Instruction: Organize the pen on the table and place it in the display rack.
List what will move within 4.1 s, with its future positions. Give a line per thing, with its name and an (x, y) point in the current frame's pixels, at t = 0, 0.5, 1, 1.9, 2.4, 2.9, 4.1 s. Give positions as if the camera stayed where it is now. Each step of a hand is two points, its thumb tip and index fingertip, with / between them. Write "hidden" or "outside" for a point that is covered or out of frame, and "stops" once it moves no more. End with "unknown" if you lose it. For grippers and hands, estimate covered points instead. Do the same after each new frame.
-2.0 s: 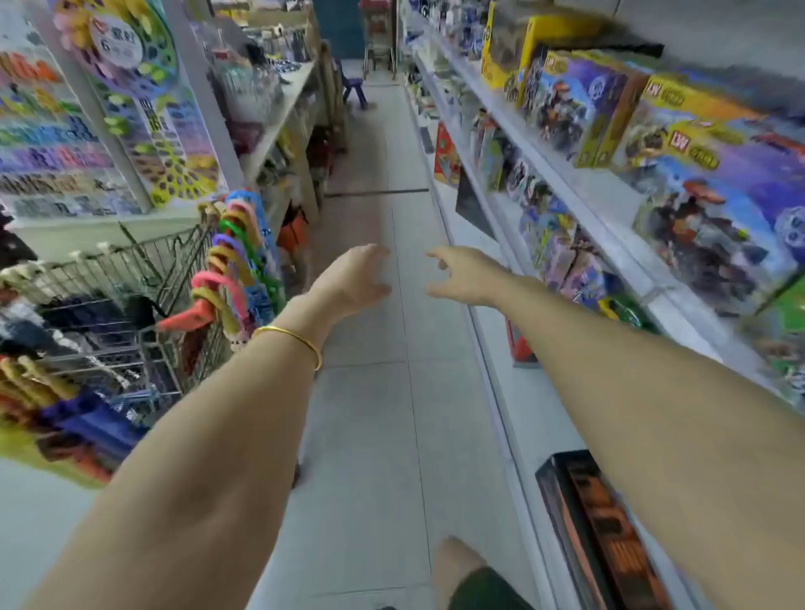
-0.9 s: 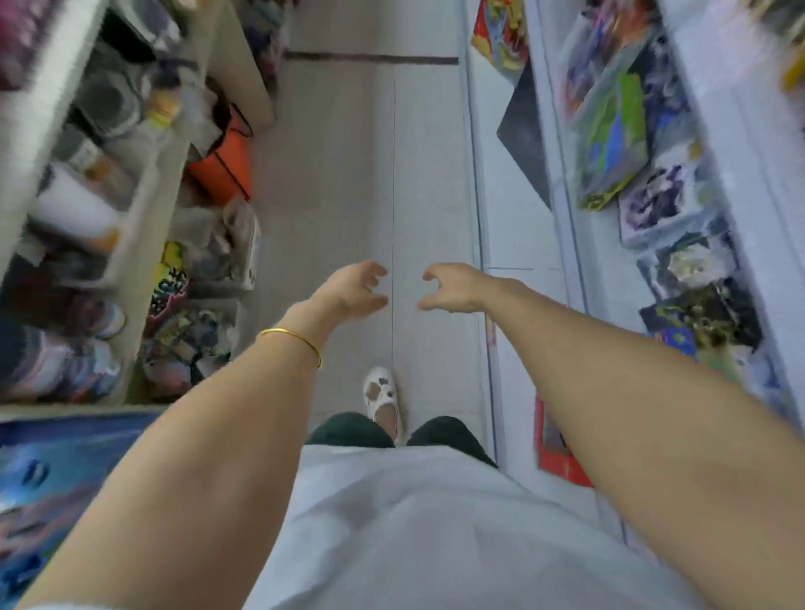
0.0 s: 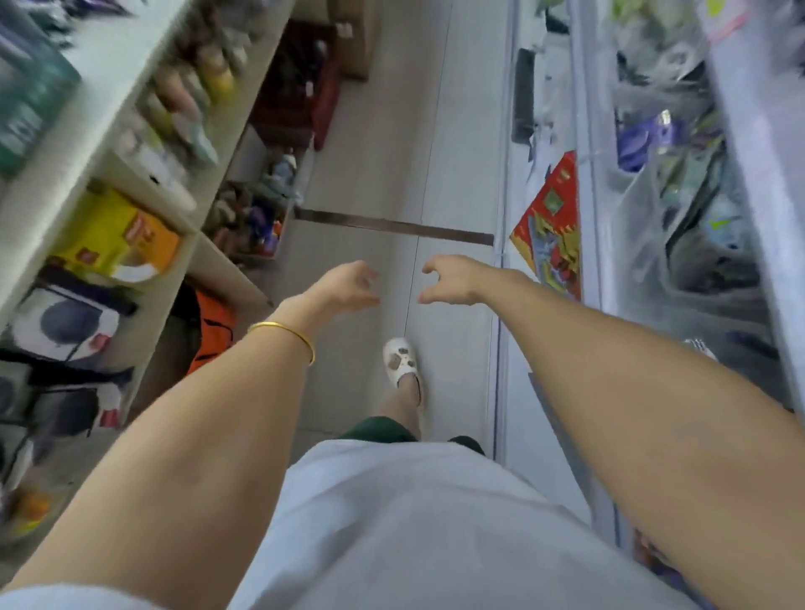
left hand: (375, 299)/(373, 274) (365, 73)/(364, 66) outside outside outside outside outside
right hand: (415, 297)/(424, 268) (392, 60)/(398, 56) outside outside outside outside outside

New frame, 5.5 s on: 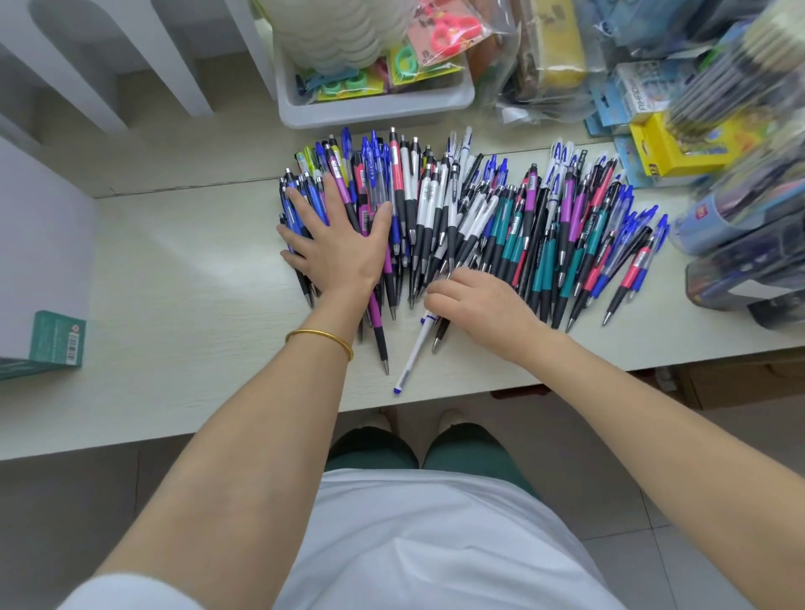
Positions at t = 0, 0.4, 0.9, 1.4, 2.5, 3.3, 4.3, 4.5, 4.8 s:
pile of purple, blue and white pens: (390, 220) (386, 218) (390, 216) (389, 211) (383, 212) (388, 210) (369, 216) stops
pile of teal, pink and blue pens: (566, 236) (566, 236) (561, 237) (519, 232) (486, 222) (500, 219) stops
white pen with blue tip: (415, 352) (422, 254) (429, 226) stops
left hand: (383, 204)/(323, 177) (390, 199)/(326, 172) (391, 200)/(323, 167) (403, 199)/(335, 167) (410, 195)/(350, 164) (409, 195)/(358, 165) (327, 217)/(281, 208) (340, 216)/(291, 202) (335, 218)/(289, 202)
right hand: (455, 305)/(435, 307) (460, 218)/(451, 213) (571, 213)/(606, 188) (506, 211)/(540, 199) (463, 199)/(504, 169) (446, 182)/(482, 146) (459, 189)/(489, 158) stops

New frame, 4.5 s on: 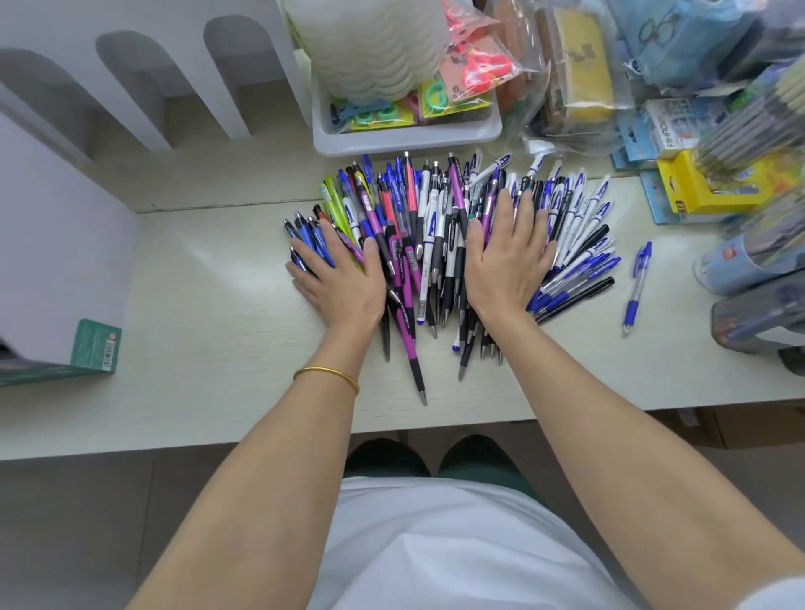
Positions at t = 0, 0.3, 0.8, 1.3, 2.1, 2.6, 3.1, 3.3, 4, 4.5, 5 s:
clear pen with blue grip: (636, 288) (636, 288) (636, 288) (610, 257) (596, 251) (587, 260) stops
left hand: (365, 241)/(319, 226) (360, 243)/(317, 225) (463, 222)/(431, 174) (533, 269)/(526, 222) (500, 248)/(492, 197) (337, 256)/(298, 239) (337, 253)/(302, 232) (339, 254)/(304, 229) (297, 252)/(277, 241) (346, 225)/(290, 223) (355, 227)/(286, 213)
right hand: (477, 220)/(508, 191) (483, 221)/(513, 192) (516, 216)/(541, 185) (573, 252)/(606, 239) (551, 233)/(579, 217) (444, 220)/(457, 183) (419, 263)/(423, 263) (408, 312)/(431, 325) (342, 240)/(370, 253) (402, 188)/(406, 200) (381, 194)/(380, 196)

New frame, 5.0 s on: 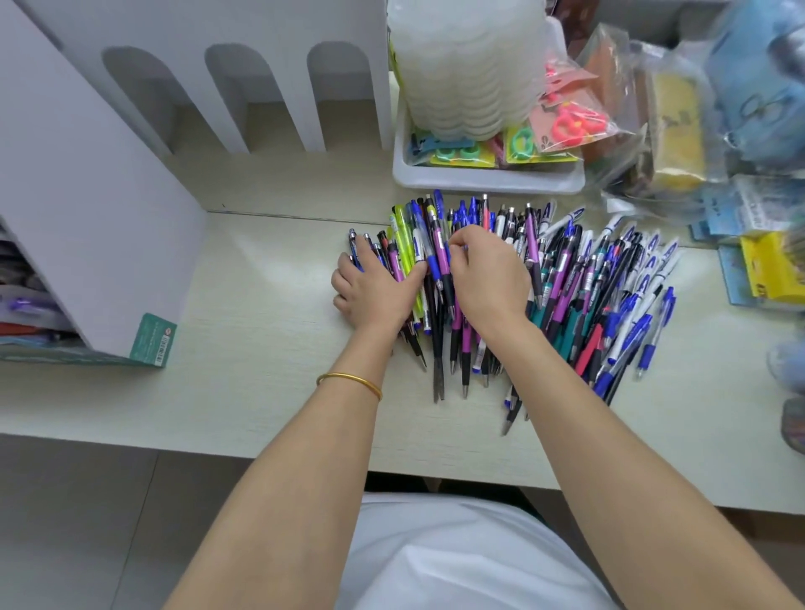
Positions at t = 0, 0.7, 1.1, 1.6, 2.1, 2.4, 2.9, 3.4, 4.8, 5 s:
pile of purple, blue and white pens: (453, 277) (458, 267) (462, 280) (461, 287) (461, 286) (459, 285) (460, 288) (459, 291) (461, 291) (483, 269)
bunch of assorted pens: (390, 277) (388, 278) (388, 277) (385, 278) (390, 271) (386, 271) (389, 275) (393, 273) (360, 281) (339, 254)
red pen with black top: hidden hidden hidden (426, 257) (426, 257) (426, 257) (426, 257) (426, 257) (369, 241) (344, 211)
white pen with blue clip: hidden hidden hidden hidden hidden hidden hidden hidden (370, 259) (348, 227)
white pen with blue clip: hidden hidden hidden hidden hidden hidden hidden hidden (356, 259) (327, 222)
left hand: (420, 260)/(353, 235) (417, 264)/(345, 230) (422, 271)/(353, 231) (413, 264)/(353, 235) (418, 267)/(342, 221) (415, 263)/(344, 233) (414, 266)/(365, 247) (414, 266)/(374, 249) (376, 266)/(372, 260) (356, 239)/(348, 224)
right hand: (459, 237)/(455, 236) (432, 324)/(447, 326) (464, 244)/(482, 255) (460, 236)/(477, 249) (462, 228)/(469, 242) (449, 227)/(462, 241) (444, 229)/(458, 245) (446, 229)/(458, 246) (434, 225)/(437, 245) (402, 233)/(399, 255)

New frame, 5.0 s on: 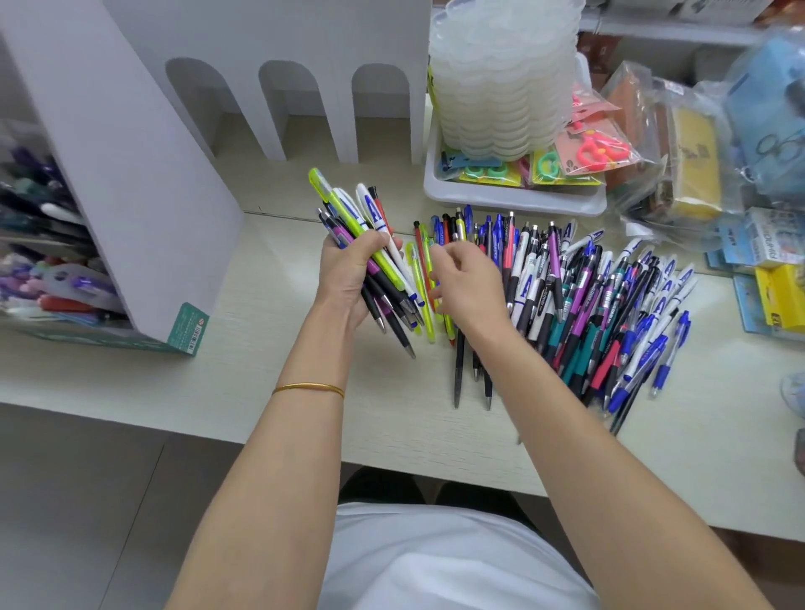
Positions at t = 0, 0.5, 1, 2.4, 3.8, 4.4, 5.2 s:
bunch of assorted pens: (371, 258) (343, 171) (326, 148) outside outside outside outside
red pen with black top: (382, 216) hidden hidden outside hidden outside outside
white pen with blue clip: (381, 233) (329, 143) (278, 120) outside outside outside outside
white pen with blue clip: (362, 226) (336, 133) (315, 115) outside outside outside outside
left hand: (389, 244)/(381, 230) (385, 167)/(337, 128) (365, 169)/(315, 116) (12, 179)/outside outside outside outside
right hand: (435, 241)/(429, 261) (433, 190)/(367, 206) (371, 157)/(343, 158) outside outside outside outside

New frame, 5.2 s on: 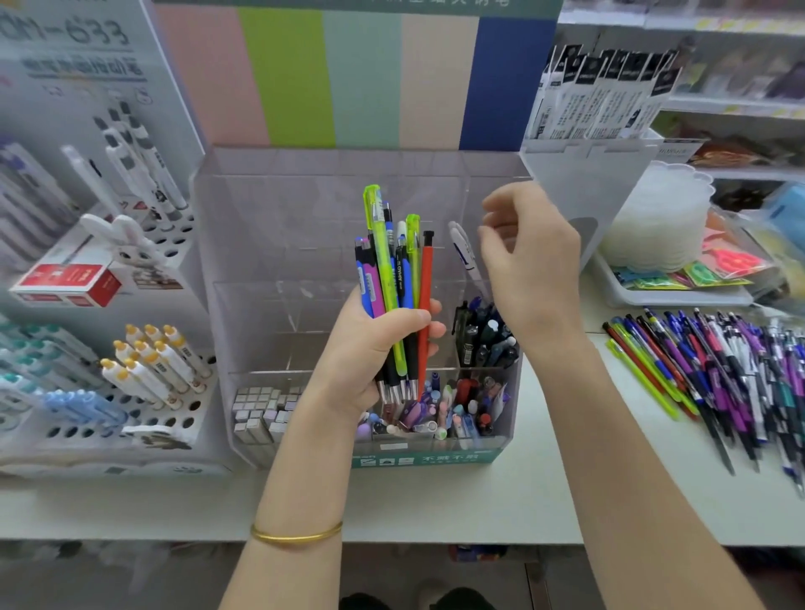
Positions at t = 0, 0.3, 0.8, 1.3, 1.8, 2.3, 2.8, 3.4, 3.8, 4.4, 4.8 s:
bunch of assorted pens: (392, 296) (388, 296) (362, 310) (336, 326) (362, 311) (385, 276) (381, 294) (380, 318) (372, 318) (236, 341) (236, 357)
red pen with black top: (425, 308) (422, 312) (401, 328) (368, 353) (385, 350) (397, 338) (409, 327) (404, 346) (399, 347) (364, 281) (354, 337)
slim white pen: hidden hidden hidden hidden hidden (411, 222) (431, 227) (506, 244) hidden hidden hidden
left hand: (429, 314)/(421, 282) (425, 320)/(423, 283) (407, 326)/(392, 286) (378, 346)/(389, 322) (403, 338)/(380, 288) (393, 317)/(368, 242) (420, 320)/(415, 281) (421, 340)/(414, 308) (409, 338)/(404, 302) (280, 349)/(271, 325) (275, 367)/(277, 328)
right hand: (484, 221)/(484, 203) (405, 254)/(409, 256) (389, 259)/(389, 255) (357, 276)/(354, 244) (393, 275)/(384, 244) (413, 228)/(386, 211) (424, 191)/(427, 214) (528, 158)/(535, 171) (437, 229)/(444, 224) (371, 238)/(383, 233) (346, 308)/(360, 300)

